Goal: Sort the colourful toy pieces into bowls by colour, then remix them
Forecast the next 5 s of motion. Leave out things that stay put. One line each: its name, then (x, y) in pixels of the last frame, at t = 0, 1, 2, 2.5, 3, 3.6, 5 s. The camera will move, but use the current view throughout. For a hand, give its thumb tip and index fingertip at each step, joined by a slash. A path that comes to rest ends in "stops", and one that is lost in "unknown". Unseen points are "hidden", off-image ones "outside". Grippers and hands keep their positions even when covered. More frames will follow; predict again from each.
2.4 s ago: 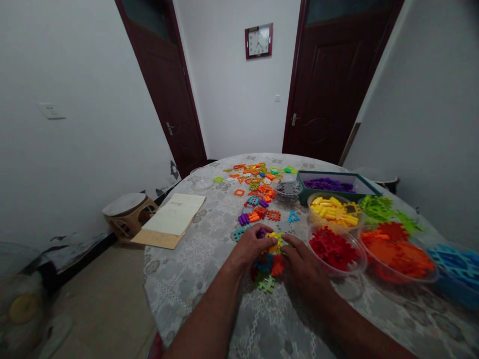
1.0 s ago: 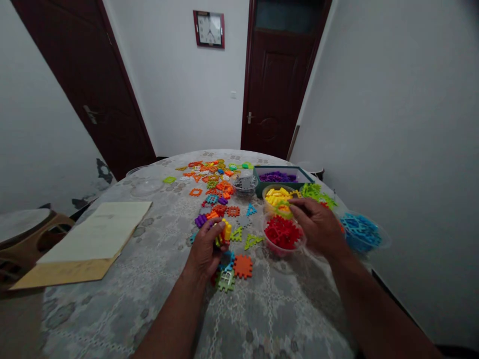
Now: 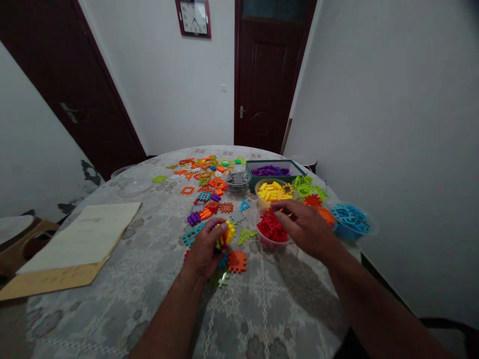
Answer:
yellow toy piece: (230, 232) (275, 189) hidden hidden hidden hidden hidden
red toy piece: hidden (232, 239) (233, 235) (271, 220) hidden hidden hidden
yellow toy piece: hidden hidden (227, 241) (227, 241) (232, 241) (272, 191) hidden
lime green toy piece: hidden (226, 245) (224, 244) (223, 243) (228, 241) (227, 242) (308, 179)
left hand: (230, 224)/(226, 223) (231, 222)/(232, 226) (226, 221)/(233, 227) (222, 220)/(233, 227) (230, 222)/(237, 228) (218, 217)/(234, 228) (226, 221)/(235, 226)
right hand: (281, 212)/(273, 207) (282, 192)/(278, 185) (239, 238)/(238, 240) (279, 213)/(276, 209) (236, 253)/(229, 241) (278, 189)/(275, 183) (316, 171)/(314, 171)

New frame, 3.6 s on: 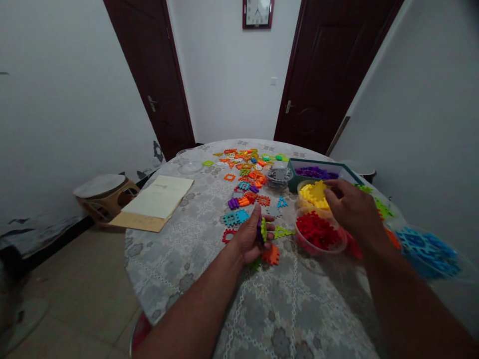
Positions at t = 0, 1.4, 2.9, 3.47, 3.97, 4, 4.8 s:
lime green toy piece: (263, 230) (366, 188) hidden hidden hidden hidden hidden
purple lattice toy piece: (260, 232) (262, 231) (289, 217) (312, 171) hidden hidden hidden
purple toy piece: hidden (259, 233) (269, 237) (269, 225) (273, 220) (274, 220) hidden
left hand: (259, 205)/(271, 219) (265, 210)/(273, 218) (279, 221)/(278, 220) (272, 227)/(272, 213) (274, 218)/(273, 210) (273, 217)/(272, 210) (221, 200)/(220, 195)
right hand: (327, 191)/(323, 184) (380, 179)/(376, 180) (302, 221)/(293, 212) (320, 180)/(315, 177) (281, 225)/(274, 218) (282, 223)/(275, 218) (256, 257)/(256, 229)

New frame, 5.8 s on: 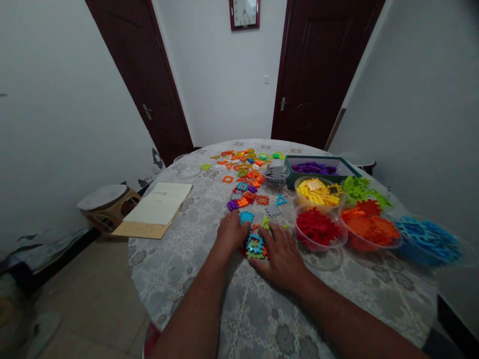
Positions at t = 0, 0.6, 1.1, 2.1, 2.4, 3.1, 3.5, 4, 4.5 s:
solid orange square piece: hidden hidden hidden hidden hidden (271, 248) (273, 251) (273, 250) (298, 247)
lime green square piece: (257, 253) hidden hidden hidden hidden (243, 220) (229, 213) (225, 210) (215, 205)
blue square frame piece: (254, 244) (254, 248) (253, 245) (257, 238) (258, 239) (240, 213) (226, 205) (223, 205) (212, 202)
blue lattice square piece: hidden hidden hidden hidden hidden (233, 224) (221, 219) (218, 218) (208, 216)
red square frame piece: (227, 239) (227, 239) (227, 239) (227, 239) (227, 239) (227, 239) (227, 239) (227, 239) (221, 248)
solid red toy piece: hidden hidden hidden hidden hidden (238, 234) (232, 225) (231, 220) (223, 217)
left hand: (247, 223)/(243, 215) (253, 224)/(252, 220) (254, 224)/(252, 220) (261, 225)/(250, 214) (262, 231)/(256, 221) (242, 212)/(241, 207) (229, 205)/(230, 204) (223, 205)/(226, 201) (212, 204)/(215, 200)
right hand: (256, 259)/(259, 229) (254, 259)/(252, 232) (257, 256)/(253, 230) (263, 245)/(260, 222) (265, 246)/(260, 222) (265, 245)/(261, 232) (266, 252)/(269, 247) (263, 249)/(266, 251) (232, 252)/(232, 248)

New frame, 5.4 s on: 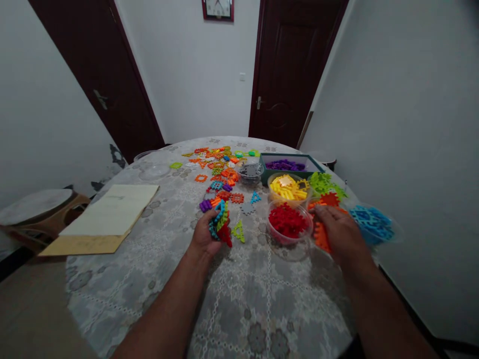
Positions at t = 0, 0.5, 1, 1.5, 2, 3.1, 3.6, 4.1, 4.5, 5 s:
solid orange square piece: (321, 234) (353, 212) (331, 202) (327, 207) hidden hidden hidden hidden hidden hidden
lime green square piece: (222, 219) (219, 218) (222, 221) (229, 226) (237, 231) (240, 231) (249, 246) (243, 241) stops
blue square frame piece: (219, 211) (217, 211) (221, 211) (228, 214) (236, 218) (235, 217) (249, 227) (245, 223) stops
blue lattice square piece: (213, 228) (211, 227) (215, 229) (220, 232) (228, 237) (229, 237) (238, 247) (234, 241) stops
solid red toy piece: (225, 235) (223, 234) (226, 236) (231, 241) (239, 246) (290, 217) hidden hidden hidden hidden
left hand: (220, 214)/(220, 212) (219, 213)/(219, 210) (225, 213)/(223, 208) (231, 214)/(229, 210) (237, 219)/(235, 216) (239, 217)/(236, 213) (254, 227)/(251, 223) (251, 225)/(247, 219) stops
right hand: (315, 206)/(308, 213) (357, 205)/(353, 197) (337, 196)/(335, 193) (344, 201)/(337, 197) (272, 245)/(259, 230) (294, 214)/(294, 215) (267, 234)/(258, 222) (314, 198)/(305, 191) (341, 190)/(332, 180) (354, 192)/(337, 184)

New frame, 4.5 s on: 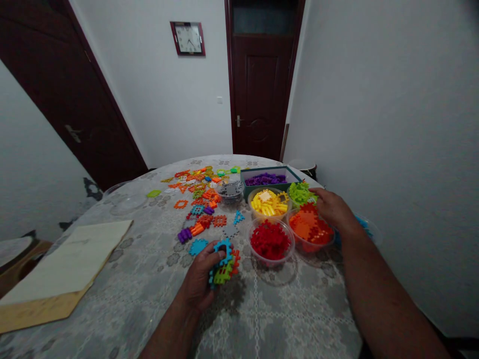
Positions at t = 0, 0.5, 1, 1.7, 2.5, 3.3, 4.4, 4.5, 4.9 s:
lime green square piece: (224, 271) (223, 270) (223, 273) (275, 212) (298, 194) hidden hidden hidden hidden
blue square frame piece: (222, 252) (221, 251) (220, 251) (220, 249) (218, 250) (224, 255) (230, 258) (232, 260) (242, 266)
blue lattice square piece: (211, 276) (211, 275) (212, 278) (211, 274) (209, 275) (211, 282) (215, 283) (217, 284) (222, 297)
left hand: (229, 253)/(226, 246) (227, 252)/(224, 245) (224, 253)/(224, 247) (225, 250)/(223, 244) (223, 251)/(221, 245) (228, 256)/(232, 247) (229, 250)/(229, 257) (232, 251)/(232, 258) (242, 260)/(245, 266)
right hand: (319, 200)/(309, 190) (325, 204)/(311, 196) (241, 293)/(225, 276) (285, 218)/(279, 218) (317, 192)/(311, 188) (245, 273)/(235, 264) (281, 246)/(275, 241) (269, 257)/(261, 247) (252, 274)/(246, 277)

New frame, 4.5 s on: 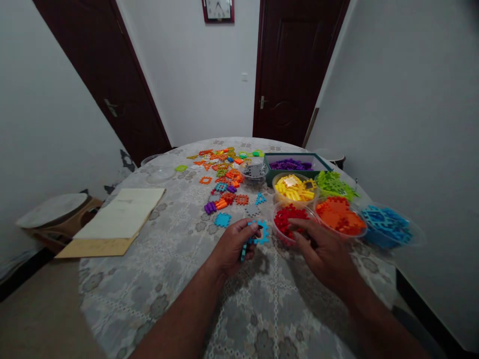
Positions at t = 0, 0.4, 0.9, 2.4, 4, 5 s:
blue square frame piece: (259, 232) (269, 239) (374, 203) hidden hidden hidden
blue lattice square piece: (244, 250) (249, 261) (241, 240) (271, 240) hidden hidden
left hand: (260, 224)/(258, 231) (270, 234)/(270, 240) (252, 218)/(253, 226) (266, 234)/(258, 234) (209, 208)/(199, 199) (238, 177)/(233, 169)
right hand: (296, 235)/(288, 225) (278, 247)/(272, 249) (383, 202)/(387, 190) (286, 248)/(280, 233) (298, 277)/(280, 264) unknown

